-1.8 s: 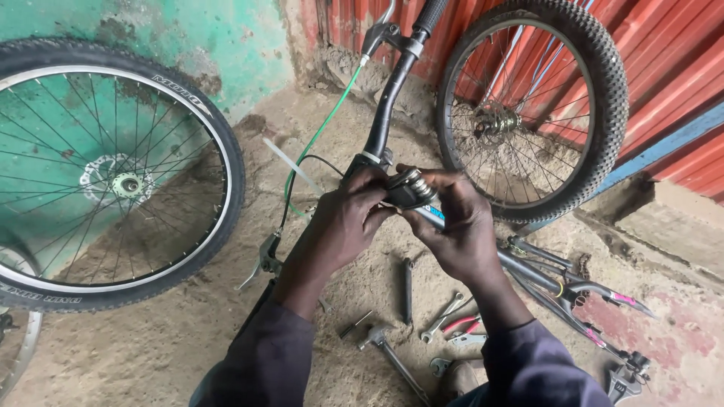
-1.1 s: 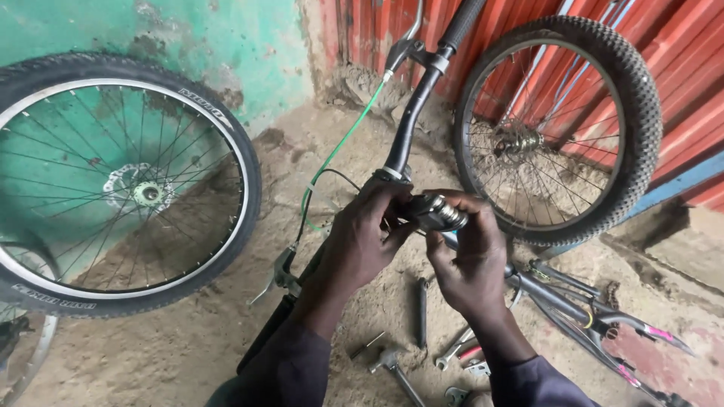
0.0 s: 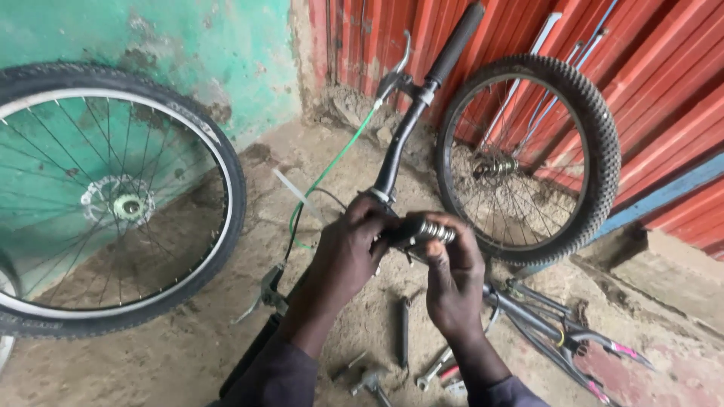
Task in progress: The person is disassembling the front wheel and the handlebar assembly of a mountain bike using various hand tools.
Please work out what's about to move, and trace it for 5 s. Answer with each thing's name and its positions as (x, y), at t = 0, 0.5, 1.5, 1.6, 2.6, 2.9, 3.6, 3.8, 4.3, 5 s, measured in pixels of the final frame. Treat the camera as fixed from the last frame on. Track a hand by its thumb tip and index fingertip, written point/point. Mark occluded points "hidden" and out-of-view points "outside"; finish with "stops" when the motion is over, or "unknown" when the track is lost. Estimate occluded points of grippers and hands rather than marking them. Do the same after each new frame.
folding hex key multi-tool: (422, 232) (416, 240) (428, 215) (431, 217) (443, 243) (439, 241) (440, 239) (440, 242) (441, 239) (432, 242)
black handlebar assembly with brake levers: (371, 203) (374, 197) (372, 198) (371, 198) (376, 196) (376, 195) (377, 192) (379, 194) (388, 194) (388, 194)
left hand: (384, 240)/(390, 225) (409, 248)/(404, 225) (395, 234)/(395, 224) (398, 236)/(399, 222) (400, 233)/(390, 229) (403, 231)/(390, 231) (406, 234)/(394, 224) (397, 241)/(403, 223) (391, 234)/(396, 210) (398, 224)/(397, 213)
right hand: (427, 245)/(425, 217) (416, 259)/(417, 221) (433, 231)/(435, 187) (437, 231)/(437, 188) (452, 206)/(438, 219) (437, 210)/(432, 224) (422, 218)/(430, 227) (421, 219)/(429, 221) (423, 222)/(431, 222) (401, 235)/(400, 233)

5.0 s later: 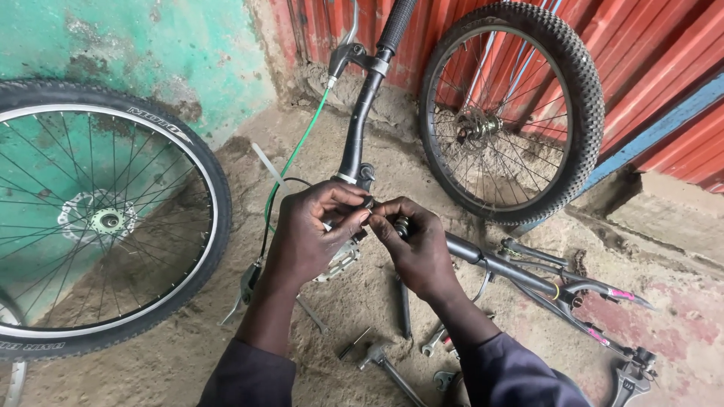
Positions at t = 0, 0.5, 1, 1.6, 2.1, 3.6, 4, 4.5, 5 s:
folding hex key multi-tool: (402, 227) (411, 228) (409, 231) (411, 234) (407, 275) hidden (385, 319) stops
black headset top cap with bolt: (368, 205) (375, 207) (372, 207) (381, 215) hidden hidden (378, 303) stops
black handlebar assembly with brake levers: (344, 181) (344, 181) (344, 181) (344, 181) (347, 188) (346, 196) (341, 200) (337, 192) (344, 197)
dark grey bicycle frame: (477, 256) (477, 256) (477, 256) (477, 256) (477, 256) (477, 256) (477, 256) (462, 247) (479, 245)
left hand: (362, 214)/(360, 202) (361, 219)/(361, 207) (361, 216)/(363, 213) (357, 206)/(362, 214) (381, 211)/(373, 207) (331, 184)/(335, 186) (329, 186)/(327, 189) (351, 204)/(327, 204) (306, 170)/(296, 153)
right hand: (368, 225)/(369, 222) (381, 221)/(384, 226) (377, 222)/(383, 228) (384, 221)/(386, 234) (415, 252)/(409, 266) (381, 287)/(390, 285) (383, 239)/(405, 221) (364, 223)/(359, 193) (352, 221)/(357, 195)

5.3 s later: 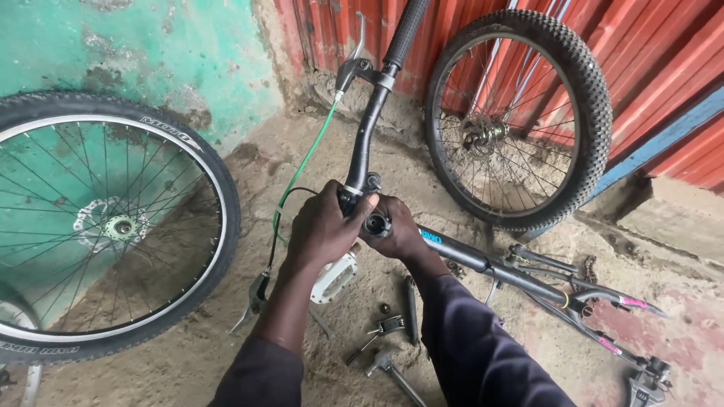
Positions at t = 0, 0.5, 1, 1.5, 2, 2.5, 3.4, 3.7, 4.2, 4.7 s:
black handlebar assembly with brake levers: (350, 200) (344, 200) (348, 198) (354, 187) (359, 189) (337, 215) (263, 205) (254, 249) (272, 311) (316, 341)
bicycle front suspension fork: (376, 223) (378, 213) (381, 216) (379, 215) (376, 221) (377, 218) (358, 204) (347, 207) (331, 211) (334, 205)
left hand: (371, 204)/(346, 206) (367, 189)/(353, 203) (370, 195)/(354, 204) (379, 193)/(362, 194) (377, 195)/(358, 201) (358, 199)/(354, 216) (292, 219)/(283, 204) (273, 265)/(267, 242) (271, 340)/(277, 314) (318, 363)/(320, 336)
right hand: (359, 220)/(367, 217) (360, 207)/(367, 217) (362, 208)/(374, 221) (363, 214)/(377, 218) (359, 220)/(371, 218) (355, 234)/(362, 223) (350, 216)/(360, 217) (347, 215)/(356, 217) (344, 212)/(353, 219) (344, 220)/(346, 214)

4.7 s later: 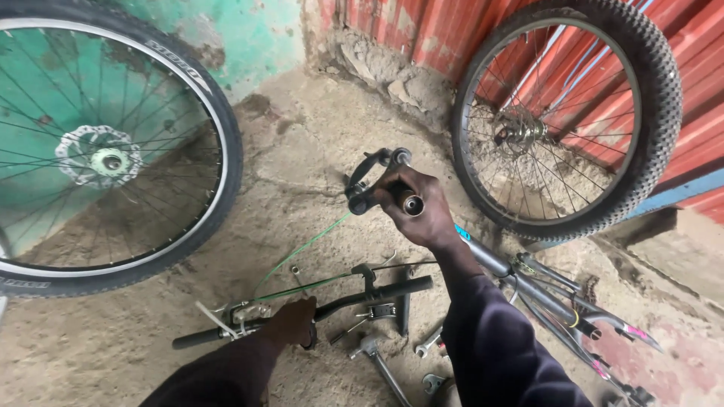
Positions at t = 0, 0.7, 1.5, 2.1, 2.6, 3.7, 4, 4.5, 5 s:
black handlebar assembly with brake levers: (305, 315) (320, 313) (313, 302) (311, 299) (284, 276) (313, 289) stops
dark grey bicycle frame: (506, 271) (499, 264) (491, 264) (489, 263) (482, 253) (521, 278) (538, 285) (534, 278) (544, 276)
bicycle front suspension fork: (379, 182) (376, 183) (371, 183) (369, 183) (368, 176) (389, 185) (406, 187) (396, 173) (403, 172)
left hand: (303, 338)/(309, 309) (329, 322)/(337, 309) (344, 307)/(330, 289) (340, 308)/(335, 295) (310, 263)/(302, 256) (374, 302)/(345, 297) (378, 236)/(360, 190) (400, 218)/(394, 186) (399, 204)/(398, 174)
right hand: (377, 199)/(381, 193) (377, 200)/(375, 197) (375, 197)/(375, 195) (374, 193)/(374, 192) (373, 196)/(373, 193) (385, 191)/(394, 186) (394, 193)/(407, 184) (387, 186)/(407, 185) (395, 186)/(402, 188)

